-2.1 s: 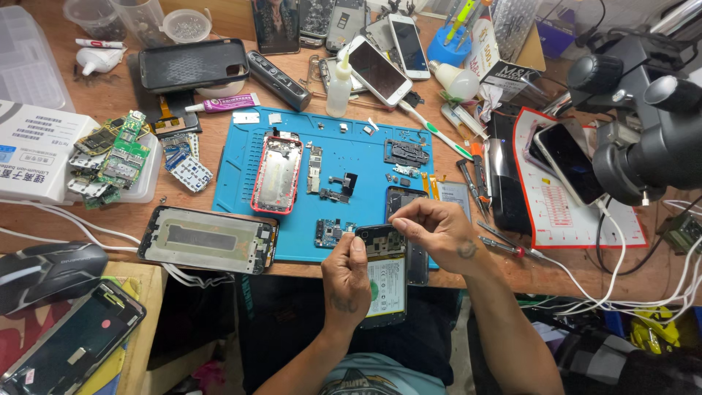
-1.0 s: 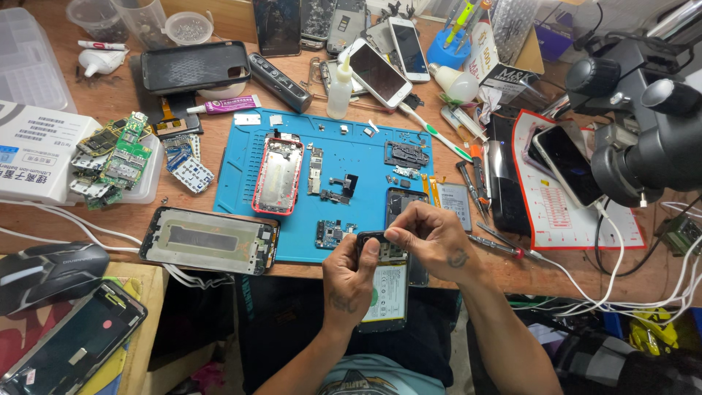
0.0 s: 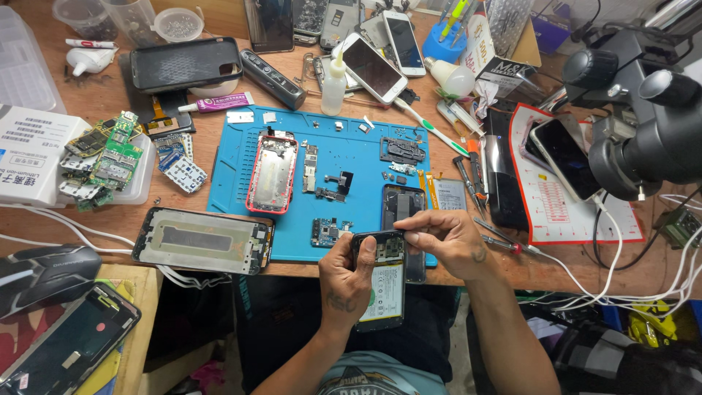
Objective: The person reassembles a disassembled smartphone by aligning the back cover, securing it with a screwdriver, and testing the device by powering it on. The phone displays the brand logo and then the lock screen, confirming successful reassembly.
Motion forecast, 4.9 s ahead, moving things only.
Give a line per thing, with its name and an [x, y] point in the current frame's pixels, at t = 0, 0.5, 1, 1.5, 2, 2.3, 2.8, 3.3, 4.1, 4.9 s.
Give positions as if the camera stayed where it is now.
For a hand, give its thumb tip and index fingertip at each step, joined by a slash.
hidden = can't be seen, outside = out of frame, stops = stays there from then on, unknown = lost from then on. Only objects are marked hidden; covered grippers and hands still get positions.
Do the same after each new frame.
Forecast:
silver precision screwdriver with red cap: [496, 242] [496, 242] [496, 242] [496, 242] [496, 242] [496, 242] [496, 242] [495, 241] [521, 248] [452, 228]
left hand: [373, 241]/[377, 256] [369, 235]/[378, 245] [363, 240]/[372, 230] [360, 248]/[369, 228] [365, 248]/[372, 229] [363, 252]/[372, 232] [369, 241]/[377, 245] [362, 239]/[370, 244] stops
right hand: [412, 238]/[401, 225] [405, 238]/[398, 224] [391, 236]/[391, 226] [374, 243]/[376, 226] [377, 233]/[377, 227] [377, 239]/[379, 231] [386, 232]/[388, 221] [501, 232]/[507, 223] [521, 254]/[532, 249] [452, 226]/[474, 203]

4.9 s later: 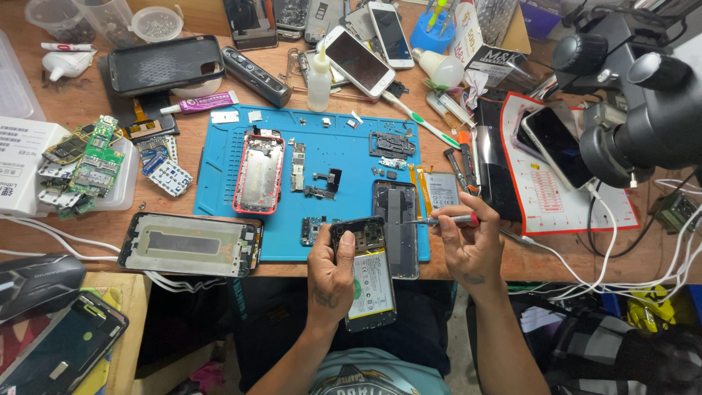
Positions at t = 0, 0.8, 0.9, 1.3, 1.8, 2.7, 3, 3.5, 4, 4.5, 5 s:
silver precision screwdriver with red cap: [441, 222] [442, 226] [440, 226] [436, 226] [430, 231] [412, 239] [412, 238] [440, 235] [441, 243] [445, 244] [415, 233]
right hand: [442, 220]/[463, 196] [450, 226]/[477, 202] [448, 227]/[475, 202] [442, 227]/[468, 202] [429, 233]/[452, 210] [402, 240]/[417, 220] [403, 240]/[417, 220] [431, 235]/[453, 222] [433, 243]/[443, 232] [443, 243]/[460, 231] [413, 237]/[436, 226]

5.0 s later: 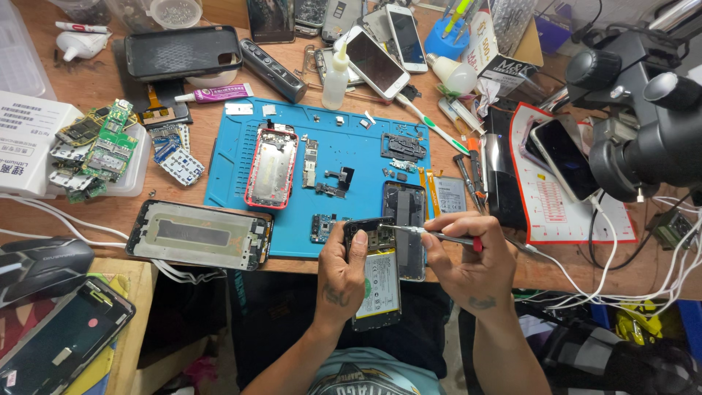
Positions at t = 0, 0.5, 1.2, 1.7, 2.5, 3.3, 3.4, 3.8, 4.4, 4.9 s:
silver precision screwdriver with red cap: [432, 234] [424, 234] [414, 239] [413, 237] [413, 237] [455, 231] [456, 229] [446, 229] [445, 233] [410, 239]
right hand: [427, 238]/[452, 228] [420, 239]/[440, 229] [406, 248]/[424, 227] [400, 238]/[415, 229] [398, 237]/[413, 228] [446, 233]/[468, 220] [449, 230]/[469, 220] [437, 231]/[453, 220] [439, 233]/[458, 224] [404, 248]/[426, 233]

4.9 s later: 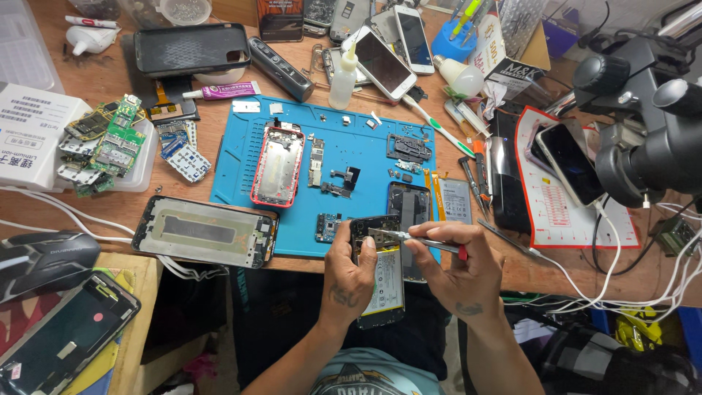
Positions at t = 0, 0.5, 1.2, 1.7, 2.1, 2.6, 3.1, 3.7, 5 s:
silver precision screwdriver with red cap: [419, 240] [417, 238] [423, 240] [427, 238] [422, 243] [419, 243] [422, 241] [421, 256] [413, 234]
left hand: [373, 237]/[377, 230] [371, 239]/[377, 230] [369, 229]/[378, 240] [360, 231]/[375, 242] [359, 231]/[375, 245] [348, 231]/[361, 222] [352, 235]/[373, 243] [350, 237]/[354, 220] [358, 239]/[376, 237]

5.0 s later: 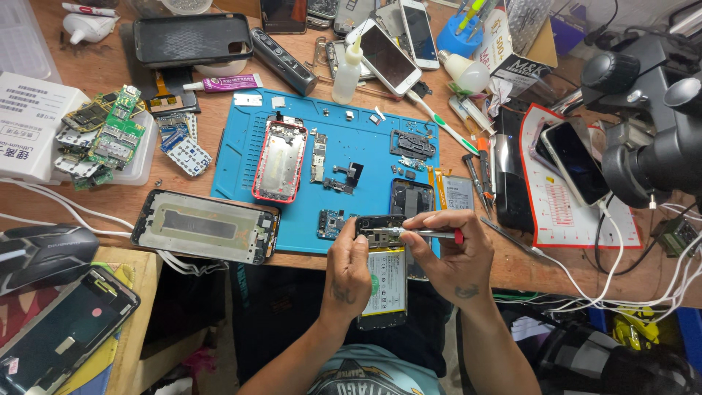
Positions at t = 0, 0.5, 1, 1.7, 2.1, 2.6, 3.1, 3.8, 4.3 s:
silver precision screwdriver with red cap: [417, 232] [410, 242] [396, 245] [394, 243] [460, 246] [473, 278] [462, 253] stops
left hand: [361, 235]/[379, 233] [369, 233]/[380, 237] [366, 230]/[378, 235] [367, 232]/[377, 235] [361, 227]/[376, 229] [354, 223]/[368, 215] [357, 224]/[372, 223] [370, 232]/[353, 188] [371, 232]/[356, 190]
right hand: [410, 239]/[430, 223] [395, 245]/[415, 232] [381, 250]/[388, 230] [379, 251]/[389, 237] [446, 249]/[476, 239] [463, 277]/[484, 264] [455, 251]/[472, 244] [459, 247]/[476, 241] [457, 246]/[473, 240]

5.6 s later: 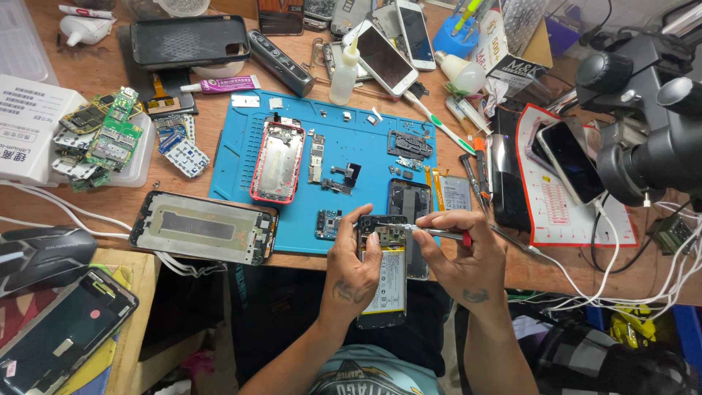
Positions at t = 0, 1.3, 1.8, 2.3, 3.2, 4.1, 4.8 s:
silver precision screwdriver with red cap: [430, 230] [434, 230] [437, 228] [437, 228] [444, 229] [447, 230] [432, 237]
left hand: [375, 235]/[370, 207] [373, 232]/[364, 198] [383, 235]/[387, 222] [388, 235]/[389, 232] [393, 242]/[393, 239] [394, 241]/[391, 228] [389, 242]/[374, 202]
right hand: [419, 236]/[437, 221] [423, 235]/[443, 218] [437, 230]/[457, 215] [436, 229]/[456, 215] [438, 231]/[459, 212] [440, 234]/[466, 213] [414, 240]/[437, 224]

